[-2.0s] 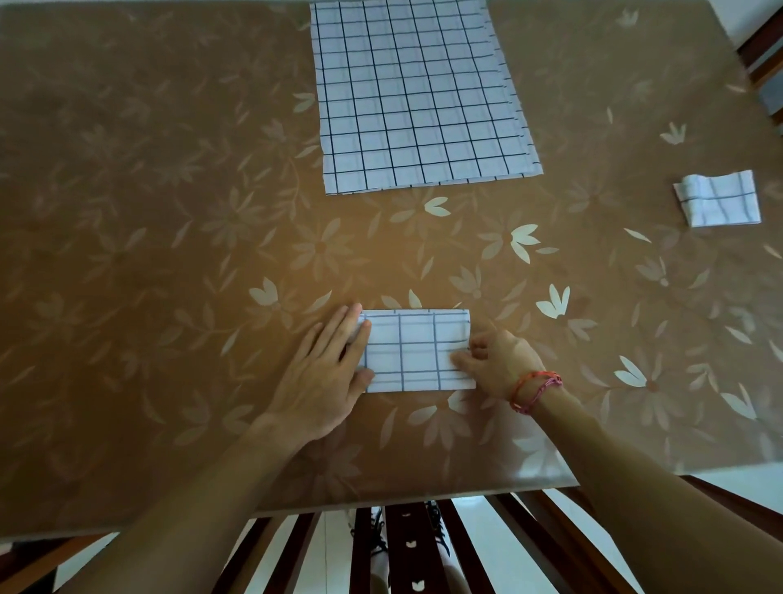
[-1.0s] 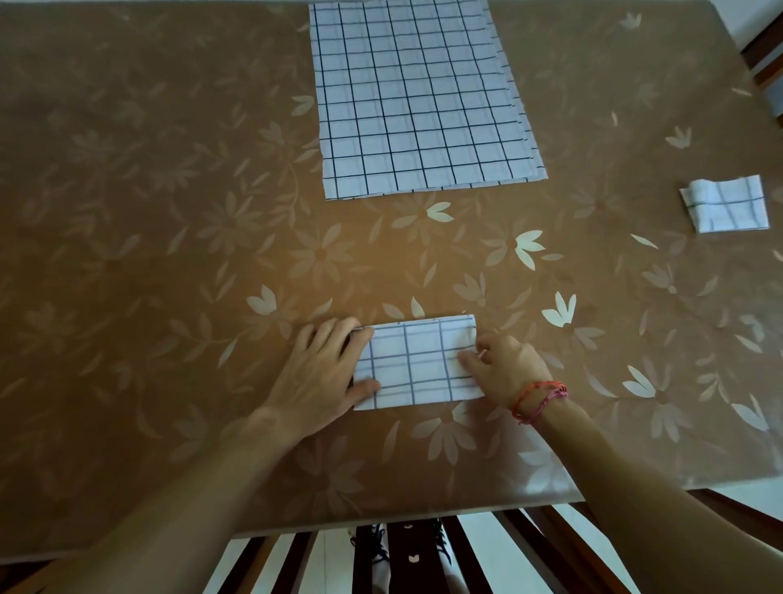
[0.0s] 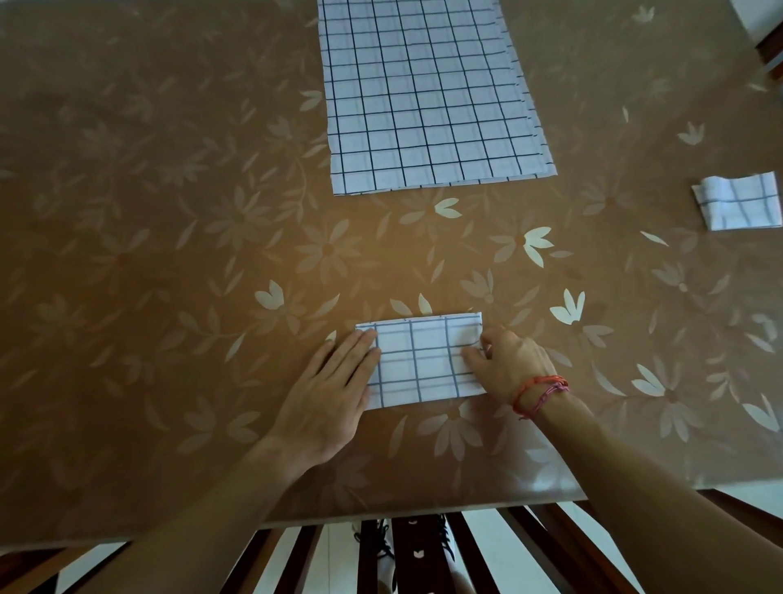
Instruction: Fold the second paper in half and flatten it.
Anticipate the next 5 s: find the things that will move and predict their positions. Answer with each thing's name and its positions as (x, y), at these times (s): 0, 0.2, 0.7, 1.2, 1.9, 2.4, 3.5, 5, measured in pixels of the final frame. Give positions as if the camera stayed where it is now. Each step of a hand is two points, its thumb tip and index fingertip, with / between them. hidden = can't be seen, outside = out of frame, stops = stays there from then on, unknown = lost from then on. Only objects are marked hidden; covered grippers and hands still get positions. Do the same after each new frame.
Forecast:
small folded white checked paper: (423, 360) (423, 361) (449, 351) (413, 362) (424, 361) (422, 362) (438, 400) (430, 374)
left hand: (367, 384)/(372, 348) (369, 388)/(369, 344) (370, 384)/(370, 342) (372, 385)/(363, 338) (378, 390)/(371, 338) (377, 385)/(368, 332) (397, 428)/(399, 415) (400, 398)/(391, 384)
right hand: (471, 342)/(480, 352) (469, 344)/(479, 349) (376, 374)/(377, 331) (423, 378)/(437, 321) (453, 363)/(442, 301) (447, 352)/(455, 318) (458, 424)/(459, 423) (455, 367)/(469, 374)

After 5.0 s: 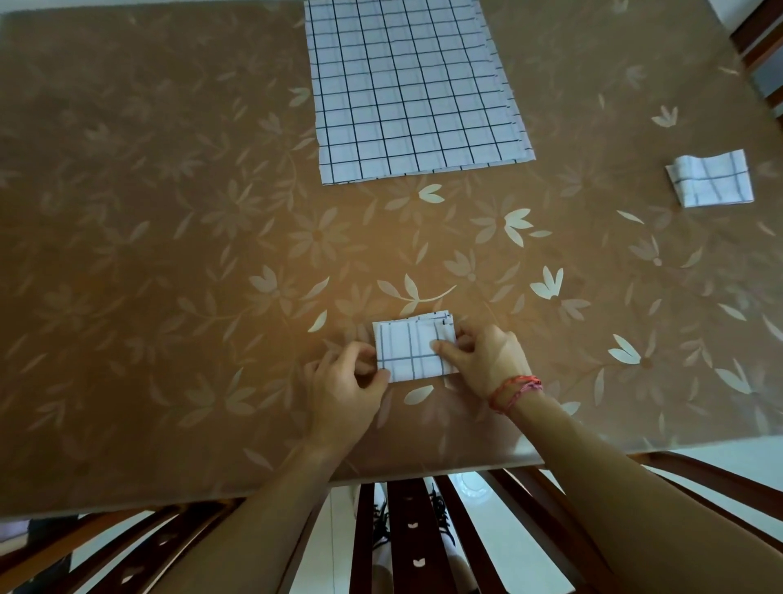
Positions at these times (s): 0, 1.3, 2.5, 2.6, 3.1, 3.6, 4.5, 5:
small folded white checked paper: (415, 347) (444, 328) (402, 348) (414, 348) (416, 346) (445, 311) (699, 334) (632, 332)
left hand: (386, 369)/(378, 357) (387, 370)/(382, 334) (389, 366)/(380, 332) (382, 365)/(379, 333) (379, 339)/(399, 313) (422, 288)/(398, 253) (659, 332)/(644, 322) (596, 331)/(589, 321)
right hand: (437, 339)/(451, 345) (391, 351)/(385, 314) (410, 364)/(419, 317) (429, 363)/(439, 316) (437, 346)/(423, 288) (480, 310)/(478, 310) (753, 330)/(755, 340) (663, 321)/(675, 325)

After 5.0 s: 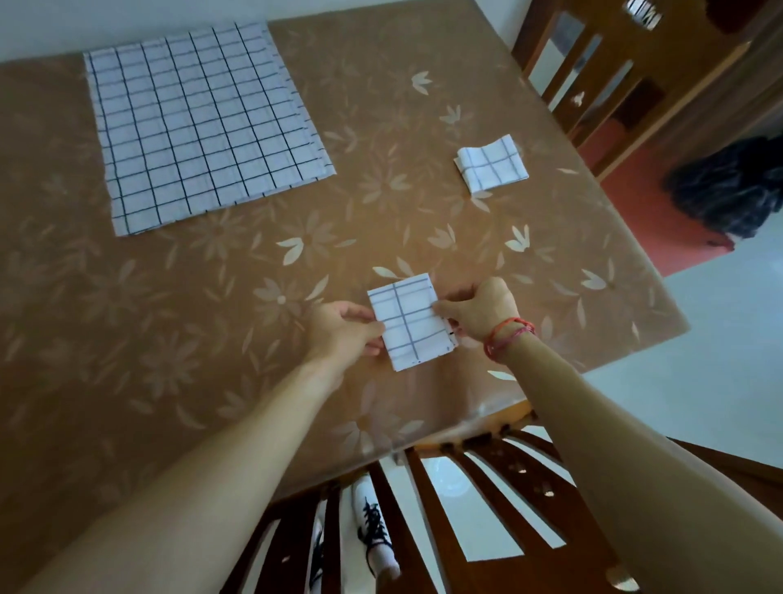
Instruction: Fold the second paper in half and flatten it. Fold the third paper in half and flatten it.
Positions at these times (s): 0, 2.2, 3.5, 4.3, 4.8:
left hand: (380, 328)/(373, 320) (398, 343)/(383, 307) (375, 316)/(383, 316) (373, 315)/(381, 315) (330, 302)/(335, 303)
right hand: (437, 305)/(443, 306) (407, 328)/(408, 290) (440, 273)/(437, 295) (443, 283)/(433, 302) (411, 264)/(413, 263)

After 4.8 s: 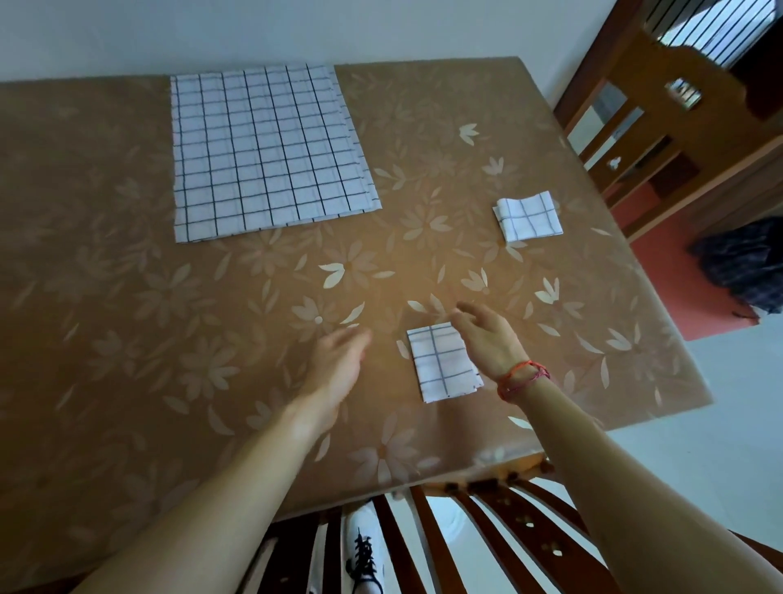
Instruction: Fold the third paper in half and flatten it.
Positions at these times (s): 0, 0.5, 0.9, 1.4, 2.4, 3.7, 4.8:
large white checked paper sheet: (264, 148) (264, 148) (264, 148) (264, 148) (269, 155) (163, 329) (176, 418)
left hand: (370, 331)/(374, 333) (204, 322)/(182, 285) (116, 314)/(99, 267) (201, 252)/(187, 239) (230, 233)/(210, 211) outside outside
right hand: (450, 305)/(450, 303) (309, 288)/(331, 242) (244, 277)/(258, 215) (282, 228)/(291, 193) (298, 218)/(324, 201) (298, 376)/(300, 370) (256, 354)/(260, 350)

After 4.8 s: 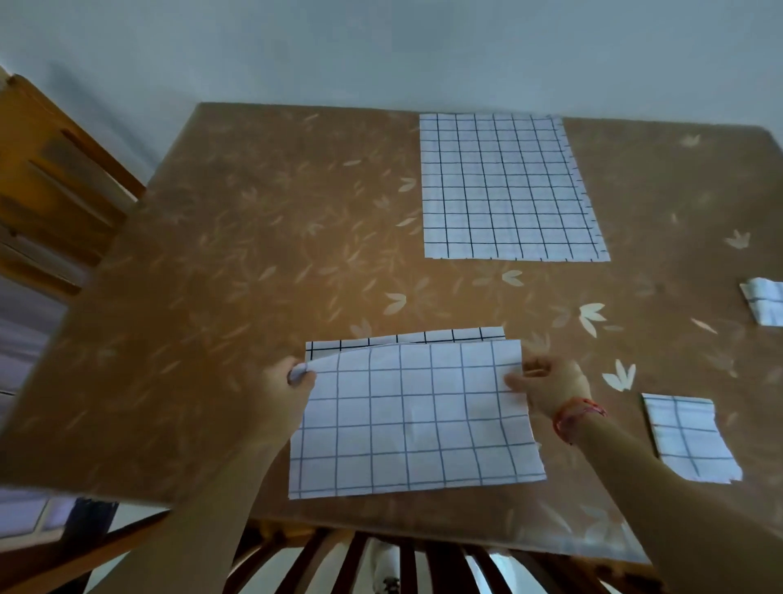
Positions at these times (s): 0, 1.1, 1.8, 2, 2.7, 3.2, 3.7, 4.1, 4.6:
large white checked paper sheet: (414, 414) (407, 401) (404, 397) (406, 400) (404, 405) (405, 410) stops
left hand: (304, 373)/(289, 392) (414, 490)/(411, 446) (412, 483)/(411, 442) (399, 480)/(398, 440) (407, 484)/(405, 440) (368, 528)/(346, 480) (360, 519)/(347, 468) (366, 519)/(351, 465) (366, 521)/(350, 465)
right hand: (505, 377)/(514, 375) (493, 353)/(504, 337) (425, 442)/(424, 406) (421, 456)/(428, 414) (417, 461)/(431, 411) (418, 461)/(429, 411) (413, 464)/(427, 414) (375, 539)/(388, 472) (490, 535)/(522, 484)

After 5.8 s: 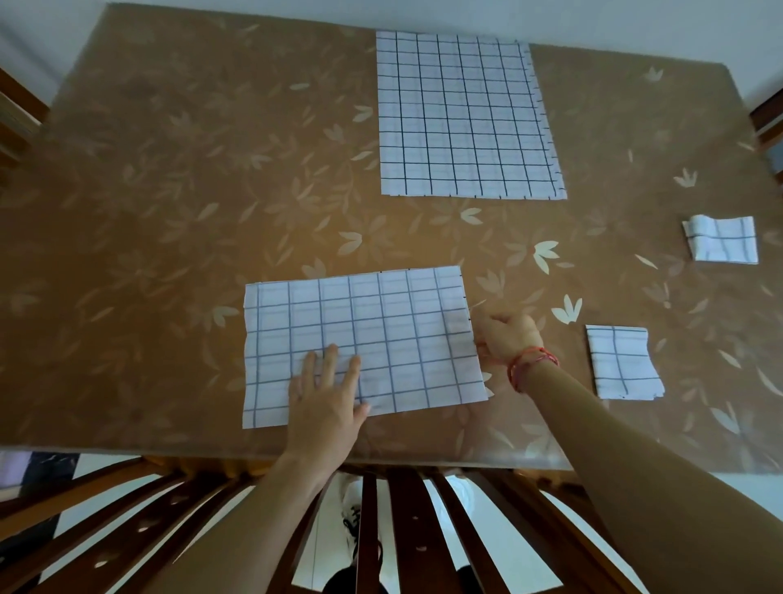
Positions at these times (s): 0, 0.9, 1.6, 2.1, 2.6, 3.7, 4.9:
large white checked paper sheet: (360, 344) (397, 319) (408, 334) (404, 336) (400, 338) (399, 323) (400, 324)
left hand: (368, 404)/(356, 358) (365, 382)/(356, 333) (371, 393)/(389, 350) unknown
right hand: (479, 314)/(469, 331) (483, 305)/(488, 306) (476, 390)/(475, 386) unknown

